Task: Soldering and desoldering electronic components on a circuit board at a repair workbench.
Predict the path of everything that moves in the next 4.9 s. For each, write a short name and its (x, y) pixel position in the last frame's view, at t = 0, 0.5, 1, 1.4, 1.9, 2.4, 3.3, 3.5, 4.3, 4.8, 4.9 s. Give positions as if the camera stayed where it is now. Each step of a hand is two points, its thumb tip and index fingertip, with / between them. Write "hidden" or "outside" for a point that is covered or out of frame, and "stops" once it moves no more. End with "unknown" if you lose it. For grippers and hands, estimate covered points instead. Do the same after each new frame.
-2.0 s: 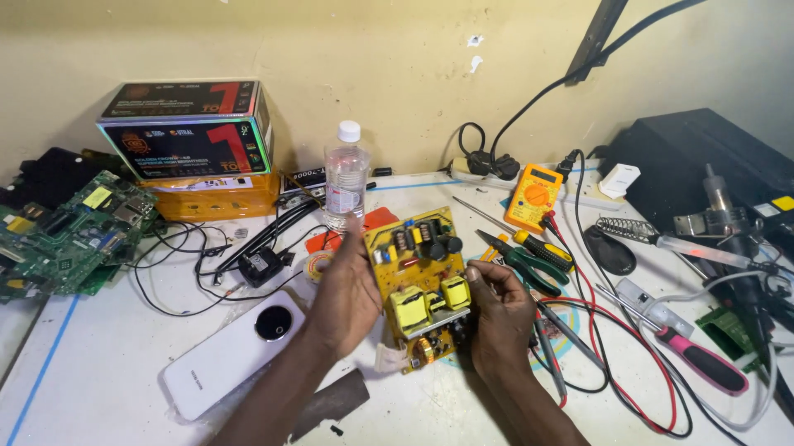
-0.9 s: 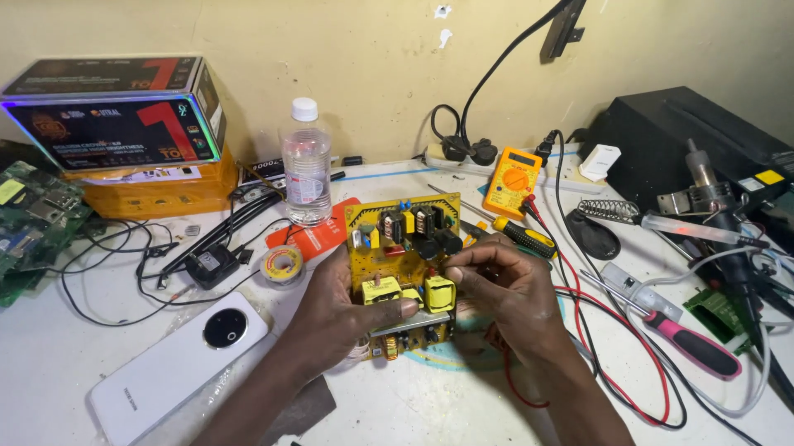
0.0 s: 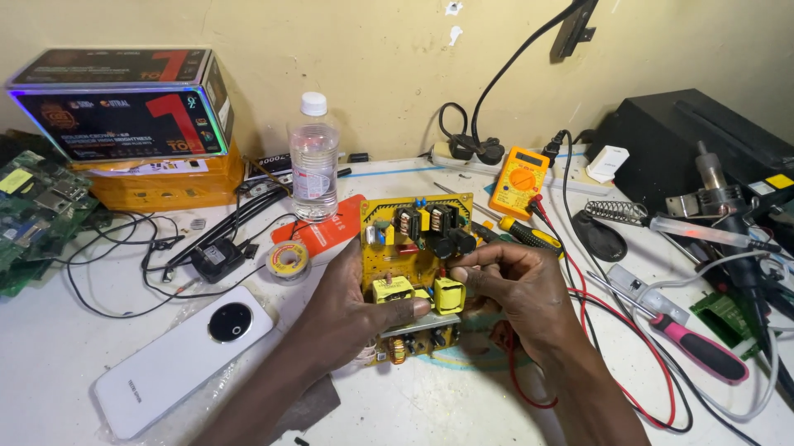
left hand: (430, 303)/(421, 239) (437, 301)/(422, 235) (433, 304)/(419, 241) (435, 303)/(422, 240) (444, 314)/(418, 266) (436, 314)/(404, 257) (438, 315)/(408, 259) (434, 317)/(407, 261) (446, 306)/(410, 243) (430, 309)/(404, 258) (440, 292)/(417, 237)
right hand: (453, 274)/(460, 269) (452, 270)/(463, 269) (456, 274)/(464, 274) (454, 271)/(460, 276) (461, 275)/(466, 276) (461, 273)/(464, 277) (459, 279)/(471, 280) (461, 281)/(472, 280) (460, 277)/(467, 280) (457, 277)/(478, 275) (456, 273)/(479, 264)

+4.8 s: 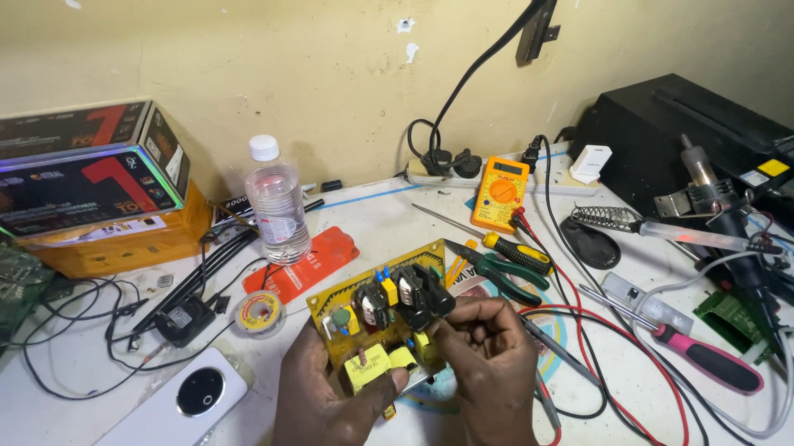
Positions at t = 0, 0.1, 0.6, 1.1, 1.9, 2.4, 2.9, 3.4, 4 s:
yellow and green power supply circuit board: (378, 327) (380, 326) (373, 338) (383, 349) (353, 373) (356, 362) (352, 353) (350, 346) (344, 350)
grey multimeter probe with black lead: (557, 351) (557, 351) (557, 351) (557, 351) (533, 361) (534, 341) (542, 298) (474, 341) (454, 380)
left hand: (403, 371)/(375, 309) (405, 362)/(380, 293) (417, 350)/(279, 270) (423, 351)/(306, 262) (374, 380)/(262, 293) (378, 378)/(284, 291) (366, 360)/(281, 275) (363, 345)/(305, 267) (362, 349)/(302, 270)
right hand: (434, 323)/(457, 319) (432, 320)/(458, 305) (416, 338)/(436, 323) (420, 345)/(437, 336) (534, 338)/(539, 344) (563, 365)/(545, 349) (554, 331)/(543, 293) (439, 338)/(428, 307) (399, 371)/(411, 368)

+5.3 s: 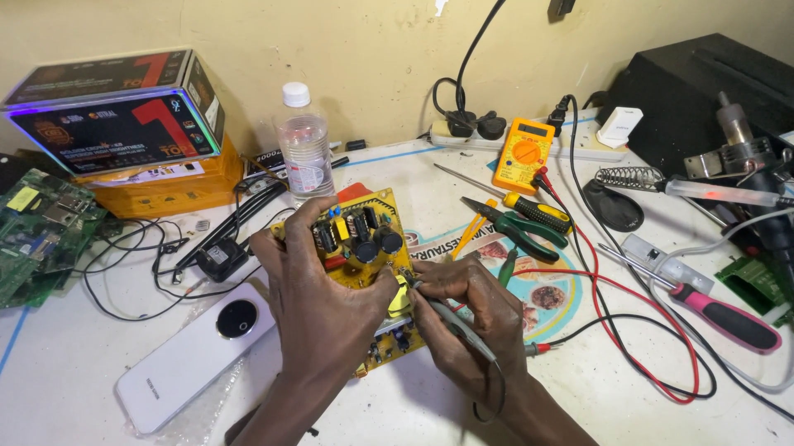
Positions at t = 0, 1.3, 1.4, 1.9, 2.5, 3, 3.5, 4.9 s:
yellow and green power supply circuit board: (368, 273) (371, 274) (373, 276) (381, 275) (383, 272) (431, 220) (435, 215) (386, 221)
grey multimeter probe with black lead: (459, 326) (486, 296) (481, 290) (485, 297) (487, 294) (522, 261) (527, 256) (499, 288)
left hand: (383, 274)/(333, 199) (384, 277)/(334, 201) (389, 280)/(339, 200) (391, 290)/(359, 200) (402, 292)/(350, 194) (444, 239)/(408, 140) (451, 233)/(388, 182) (419, 234)/(345, 200)
right hand: (414, 293)/(424, 293) (441, 263)/(438, 253) (439, 261)/(423, 243) (422, 278)/(425, 269) (425, 278)/(432, 269) (465, 235)/(474, 226) (471, 236)/(482, 224) (513, 306)/(467, 256)

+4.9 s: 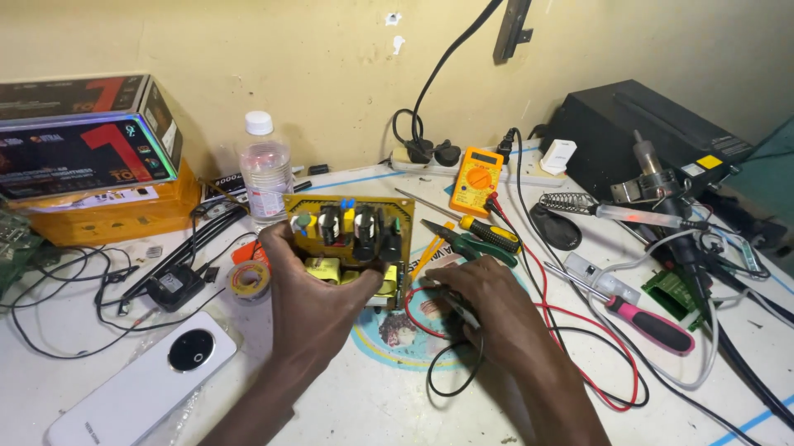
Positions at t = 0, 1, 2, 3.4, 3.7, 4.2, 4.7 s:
yellow and green power supply circuit board: (351, 248) (351, 263) (408, 335) (355, 257) (354, 244) stops
grey multimeter probe with black lead: (459, 308) (506, 348) stops
soldering iron with translucent handle: (630, 214) (683, 228) (536, 257) (541, 244) (527, 224) (497, 223) (496, 221)
left hand: (382, 260)/(310, 228) (385, 290)/(315, 243) (383, 328)/(374, 335) (389, 284)/(317, 247) (383, 263)/(316, 222) (382, 266)/(317, 204) (382, 265)/(315, 203)
right hand: (473, 325)/(429, 278) (712, 234)/(698, 226) (537, 277)/(517, 275) (539, 253)/(517, 247) (527, 222)/(506, 225) (503, 222)/(477, 224) (499, 218)/(475, 221)

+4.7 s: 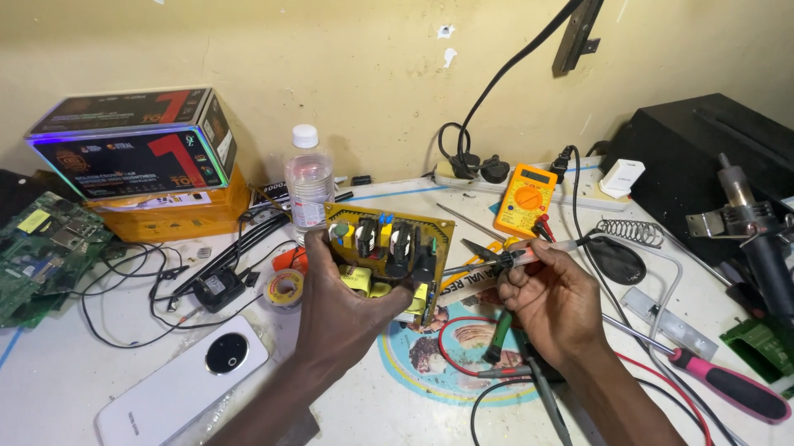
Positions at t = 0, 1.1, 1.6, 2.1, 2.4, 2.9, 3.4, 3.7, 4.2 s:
yellow and green power supply circuit board: (387, 260) (387, 262) (389, 261) (364, 267) (342, 281) (328, 288) (328, 291) (330, 292) (338, 294)
soldering iron with translucent handle: (540, 251) (489, 287) (495, 282) (541, 293) (542, 304) (503, 330) (499, 325) (504, 329) (514, 325)
left hand: (411, 289)/(349, 219) (409, 288)/(353, 227) (423, 279)/(370, 228) (377, 276)/(366, 243) (332, 274)/(337, 246) (313, 283)/(332, 250) (315, 285)/(331, 251) (319, 283)/(331, 250) (329, 286)/(336, 250)
right hand: (545, 245)/(517, 246) (435, 289)/(460, 256) (441, 285)/(464, 254) (527, 291)/(501, 246) (537, 295)/(503, 282) (492, 336)/(468, 304) (492, 325)/(461, 313) (500, 322)/(468, 310) (503, 318)/(474, 310)

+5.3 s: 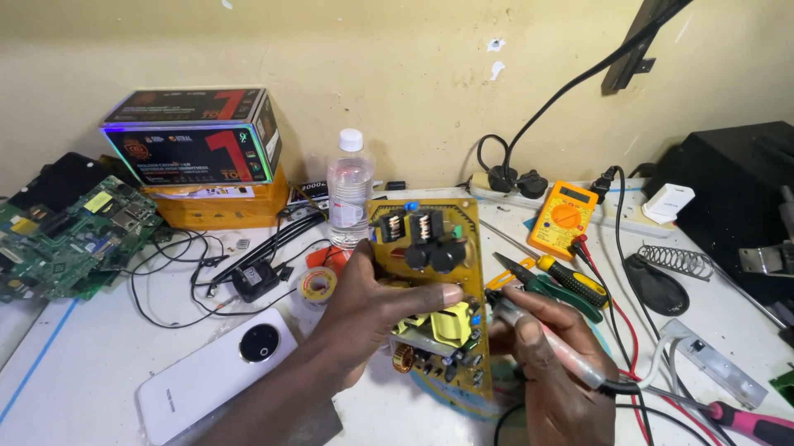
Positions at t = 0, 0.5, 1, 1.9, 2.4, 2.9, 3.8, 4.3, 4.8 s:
yellow and green power supply circuit board: (434, 295) (447, 291) (434, 290) (411, 340) (420, 340) (430, 345) (437, 349) (441, 347) (444, 346)
soldering iron with translucent handle: (553, 343) (556, 337) (541, 343) (629, 329) (637, 332) (645, 335) (652, 339) (659, 338) (630, 301)
left hand: (459, 291)/(437, 244) (468, 311)/(417, 261) (456, 309)/(425, 239) (368, 351)/(361, 338) (382, 337)/(374, 353) (394, 349)/(385, 360) (406, 372)/(396, 367) (408, 364)/(401, 373) (450, 372)/(395, 305)
right hand: (529, 324)/(512, 290) (502, 324)/(517, 287) (492, 333)/(510, 303) (638, 332)/(603, 327) (652, 337)/(612, 328) (663, 347)/(622, 333) (664, 354)/(630, 341) (673, 353)/(636, 339) (649, 294)/(601, 282)

